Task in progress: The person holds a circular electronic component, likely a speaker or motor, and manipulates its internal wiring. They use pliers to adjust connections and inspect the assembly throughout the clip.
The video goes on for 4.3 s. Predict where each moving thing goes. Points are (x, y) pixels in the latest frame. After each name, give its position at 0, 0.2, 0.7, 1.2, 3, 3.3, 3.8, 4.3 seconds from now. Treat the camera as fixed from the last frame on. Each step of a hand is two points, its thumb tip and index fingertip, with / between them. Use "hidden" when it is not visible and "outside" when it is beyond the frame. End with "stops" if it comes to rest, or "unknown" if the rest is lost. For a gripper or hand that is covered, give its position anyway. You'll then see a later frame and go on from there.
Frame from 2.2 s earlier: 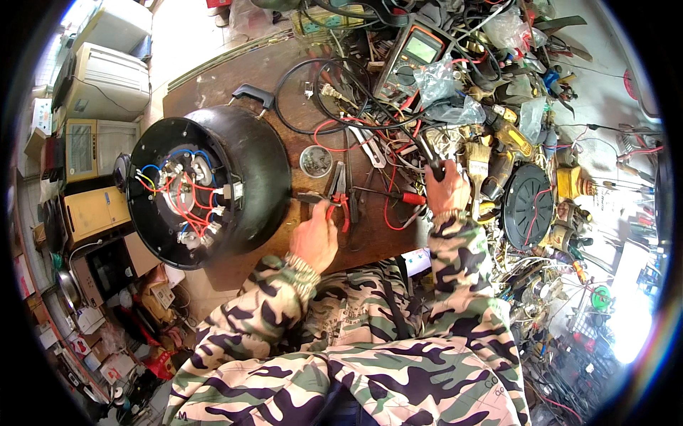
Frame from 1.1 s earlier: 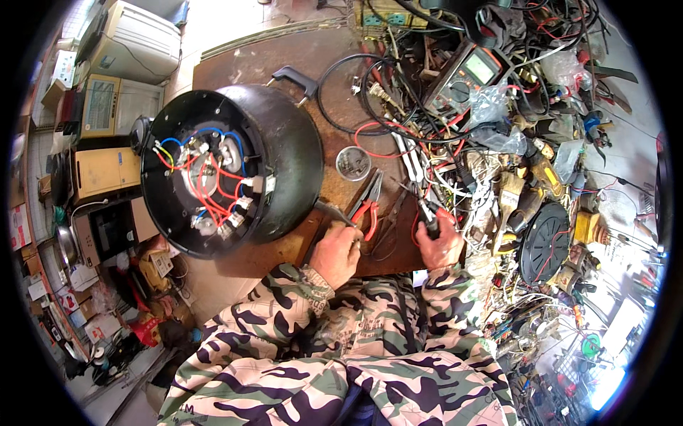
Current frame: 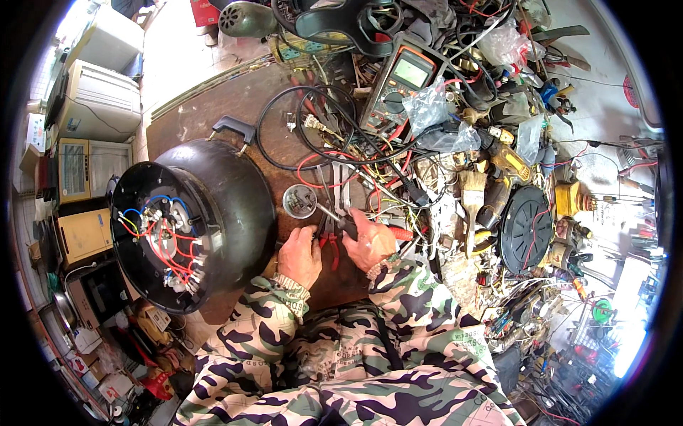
black-handled nut driver: (344, 222) (368, 194) (378, 184) (378, 178) (186, 348) (176, 323) (165, 304) (157, 298)
left hand: (314, 243)/(313, 228) (315, 240)/(313, 225) (333, 234)/(330, 211) (323, 302)/(319, 283) (170, 315)/(179, 307) (136, 273)/(123, 258) (156, 245)/(140, 224) (156, 244)/(141, 226)
right hand: (346, 232)/(352, 210) (366, 205)/(371, 194) (368, 189)/(378, 187) (368, 189)/(376, 189) (201, 363)/(180, 344) (193, 338)/(171, 325) (181, 314)/(152, 298) (163, 307)/(149, 283)

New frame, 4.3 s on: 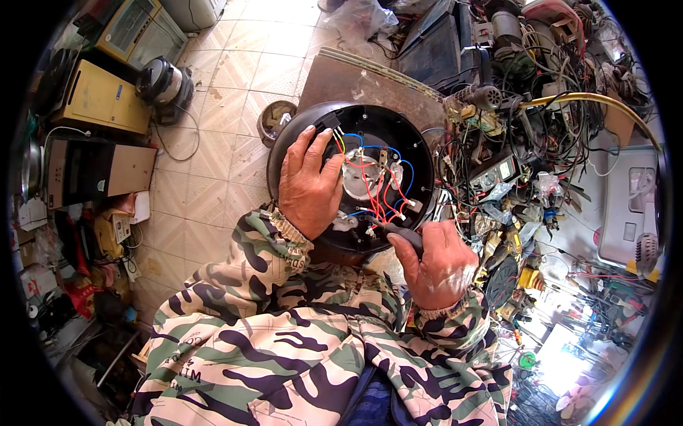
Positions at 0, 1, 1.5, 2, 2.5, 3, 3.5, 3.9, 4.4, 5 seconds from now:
black-handled nut driver: (402, 234) (391, 231) (388, 233) (385, 233) (397, 232) (392, 231) (399, 234) stops
left hand: (335, 177)/(340, 154) (317, 170)/(327, 136) (323, 170)/(332, 143) (382, 236)/(392, 213) stops
right hand: (393, 243)/(419, 221) (387, 243)/(416, 195) (374, 247)/(402, 206) (388, 248)/(397, 227) (390, 248)/(417, 236) (393, 250)/(418, 243) (394, 253)/(422, 237) (384, 268)/(412, 242) (389, 255)/(421, 251) (388, 258)/(419, 245)

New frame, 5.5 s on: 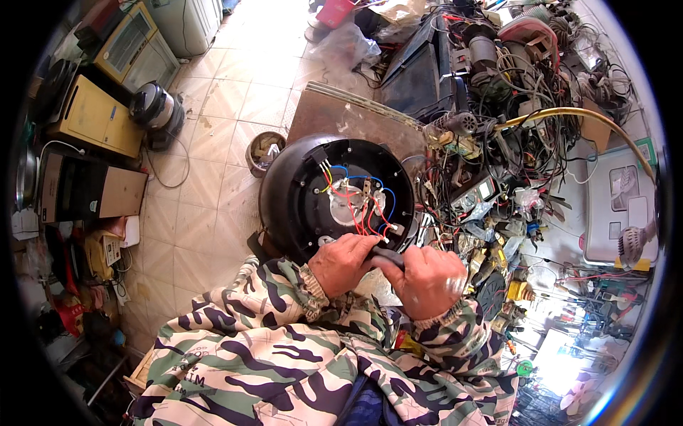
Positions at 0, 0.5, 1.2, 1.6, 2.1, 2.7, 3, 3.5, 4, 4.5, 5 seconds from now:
black-handled nut driver: (386, 256) (383, 258) (372, 251) (373, 259) (370, 253) (369, 250) (367, 253) (361, 253) (363, 252) (366, 250) (369, 249)
left hand: (366, 262)/(377, 237) (368, 262)/(375, 236) (329, 238)/(336, 209) (328, 238)/(336, 210) (330, 237)/(335, 211) (330, 237)/(336, 212) (328, 237)/(335, 212) (331, 237)/(336, 217) (333, 242)/(331, 215) (329, 234)/(335, 212) (330, 236)/(336, 212)
right hand: (378, 271)/(402, 254) (375, 270)/(402, 260) (376, 267)/(386, 241) (370, 274)/(381, 252) (372, 264)/(383, 247) (369, 261)/(380, 249) (368, 262)/(380, 252) (365, 258)/(372, 245) (355, 259)/(366, 238) (364, 254)/(373, 245) (371, 255)/(383, 251)

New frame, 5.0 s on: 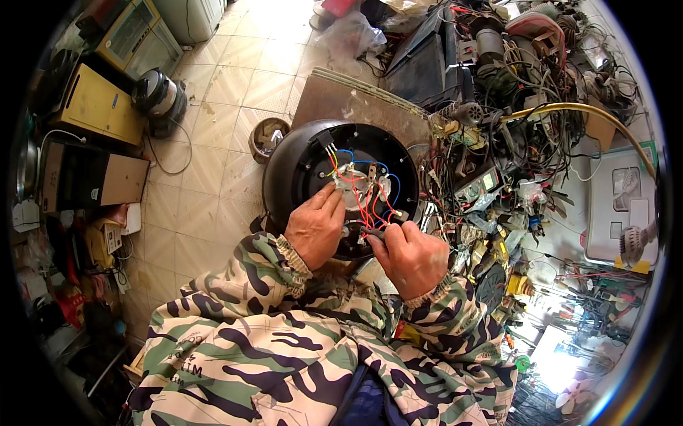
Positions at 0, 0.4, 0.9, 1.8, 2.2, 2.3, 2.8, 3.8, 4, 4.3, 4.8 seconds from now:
black-handled nut driver: (374, 234) (380, 233) (420, 175) (409, 170) (409, 169) (411, 168) (410, 167) (399, 163) (405, 158) (404, 153) (412, 163)
left hand: (334, 221)/(341, 197) (332, 222)/(340, 197) (331, 226)/(340, 198) (333, 224)/(340, 199) (333, 224)/(341, 201) (334, 223)/(342, 202) (328, 221)/(333, 199) (316, 215)/(325, 196) stops
right hand: (376, 240)/(388, 237) (387, 247)/(390, 230) (421, 182)/(428, 168) (412, 176)/(423, 161) (403, 170)/(418, 158) (411, 171)/(421, 158) (405, 162)/(419, 157) (396, 158)/(405, 140) (396, 159)/(409, 143) (397, 159)/(411, 144) (404, 160)/(415, 147)

